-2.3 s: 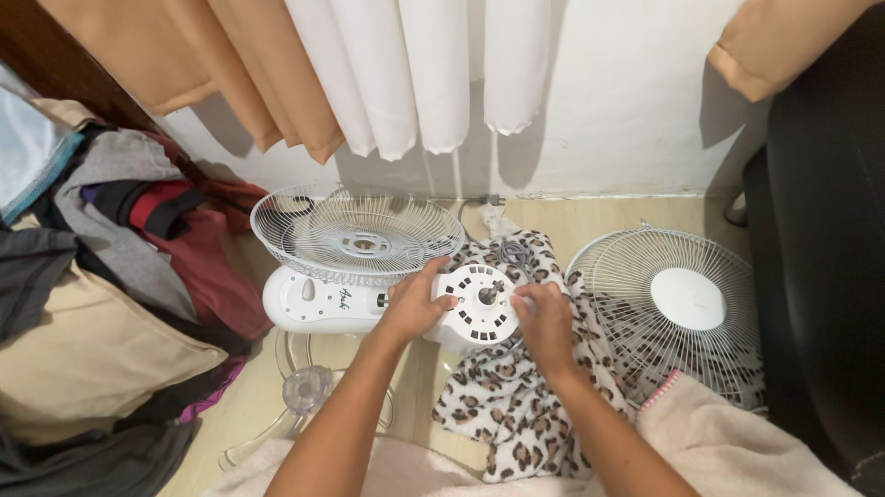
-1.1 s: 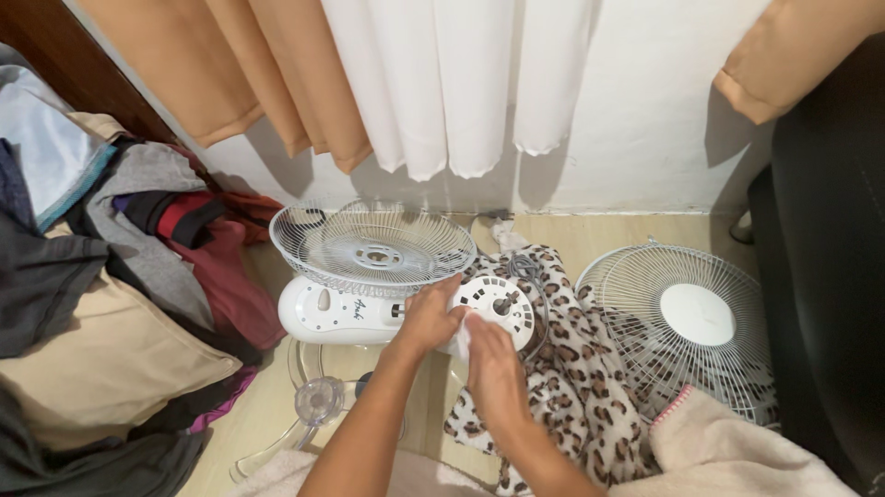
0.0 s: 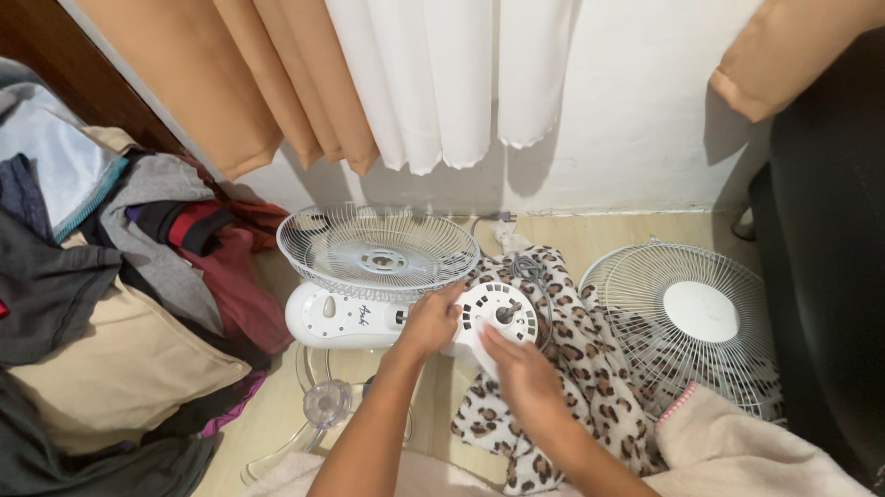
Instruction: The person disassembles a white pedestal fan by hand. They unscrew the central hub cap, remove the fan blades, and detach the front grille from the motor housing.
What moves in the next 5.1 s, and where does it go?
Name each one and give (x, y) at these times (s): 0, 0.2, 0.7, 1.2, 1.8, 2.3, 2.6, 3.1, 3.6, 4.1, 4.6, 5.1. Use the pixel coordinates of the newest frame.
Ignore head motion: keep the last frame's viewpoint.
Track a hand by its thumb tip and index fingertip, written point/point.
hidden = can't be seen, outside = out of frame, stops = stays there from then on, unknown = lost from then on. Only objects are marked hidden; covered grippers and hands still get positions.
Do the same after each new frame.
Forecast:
white cleaning wipe: (485, 352) (522, 355) (532, 318) (523, 333) (503, 290) (498, 286) (534, 358) (529, 309) (532, 318) (539, 322) (533, 331) (531, 340)
right hand: (511, 367)/(486, 333) (533, 372)/(520, 342) (533, 353)/(518, 314) (528, 339)/(527, 324) (518, 306)/(521, 296) (515, 296)/(499, 287) (539, 343)/(536, 330) (530, 312)/(529, 302) (529, 322)/(526, 309) (535, 319)/(530, 308) (530, 342)/(528, 323) (537, 347)/(530, 332)

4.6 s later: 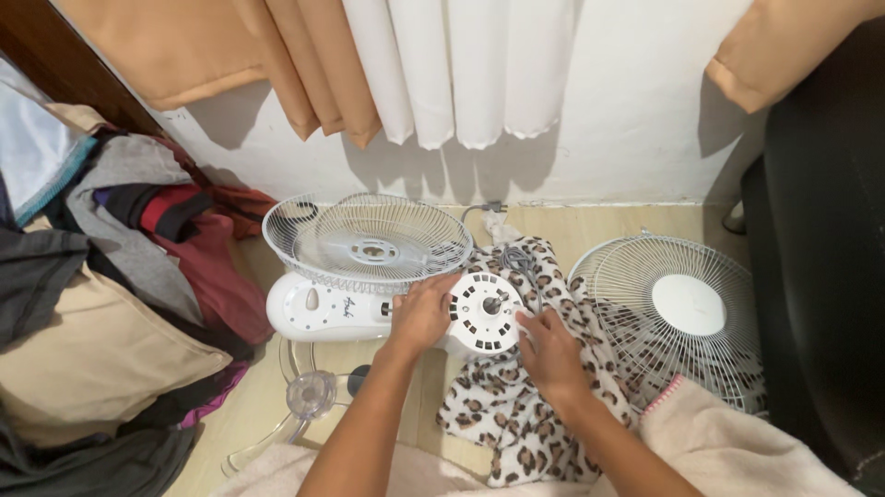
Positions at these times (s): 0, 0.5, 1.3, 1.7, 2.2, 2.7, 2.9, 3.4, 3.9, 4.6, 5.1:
white cleaning wipe: (523, 323) (520, 333) (458, 300) (400, 290) (420, 291) (441, 291) (449, 291) (449, 342) (437, 327) (414, 303) (421, 322)
left hand: (449, 298)/(458, 275) (446, 301)/(455, 278) (450, 305)/(452, 287) (390, 297)/(384, 280) (469, 334)/(472, 319) (441, 299)/(442, 288) (451, 316)/(452, 303) (437, 338)/(438, 329) (430, 337)/(433, 322) (409, 329)/(404, 299) (408, 307)/(403, 301)
right hand: (520, 335)/(518, 315) (527, 340)/(519, 324) (490, 321)/(499, 310) (480, 318)/(490, 292) (485, 311)/(501, 280) (486, 313)/(501, 280) (485, 311)/(502, 273) (491, 306)/(507, 279) (460, 320)/(512, 274) (466, 310)/(515, 275) (466, 305)/(513, 273)

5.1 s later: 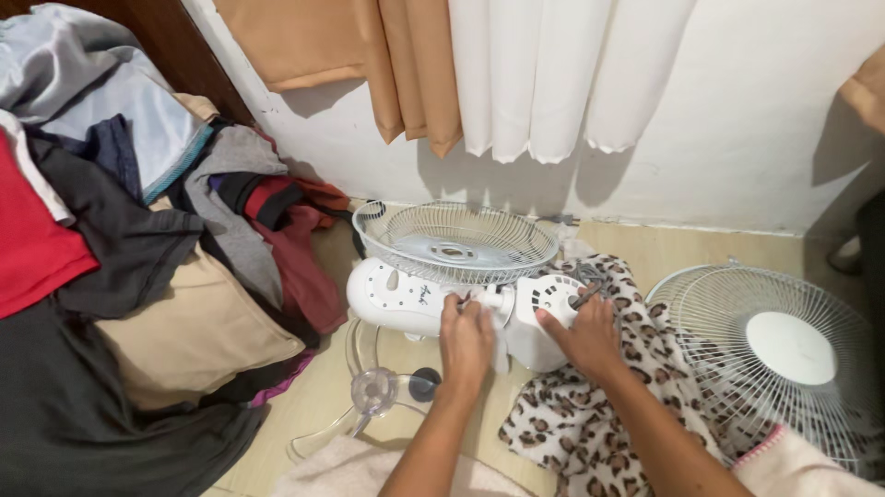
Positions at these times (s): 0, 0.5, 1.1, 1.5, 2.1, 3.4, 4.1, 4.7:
white fan body with motor housing: (467, 306) (470, 305) (467, 310) (468, 308) (472, 308) (470, 312) (467, 313) (466, 342)
white cleaning wipe: (495, 329) (465, 328) (479, 322) (480, 295) (530, 292) (536, 310) (525, 294) (526, 349)
left hand: (483, 312)/(478, 306) (454, 312)/(449, 302) (469, 321)/(476, 302) (476, 311)/(483, 299) (522, 301)/(525, 296) (528, 310)/(536, 299) (521, 333)/(530, 317) (510, 372)/(529, 339)
right hand: (539, 315)/(589, 287) (538, 316)/(590, 289) (540, 318)/(586, 289) (539, 318)/(591, 286) (543, 317)/(585, 289) (553, 354)/(578, 290) (553, 363)/(577, 292) (575, 391)/(576, 341)

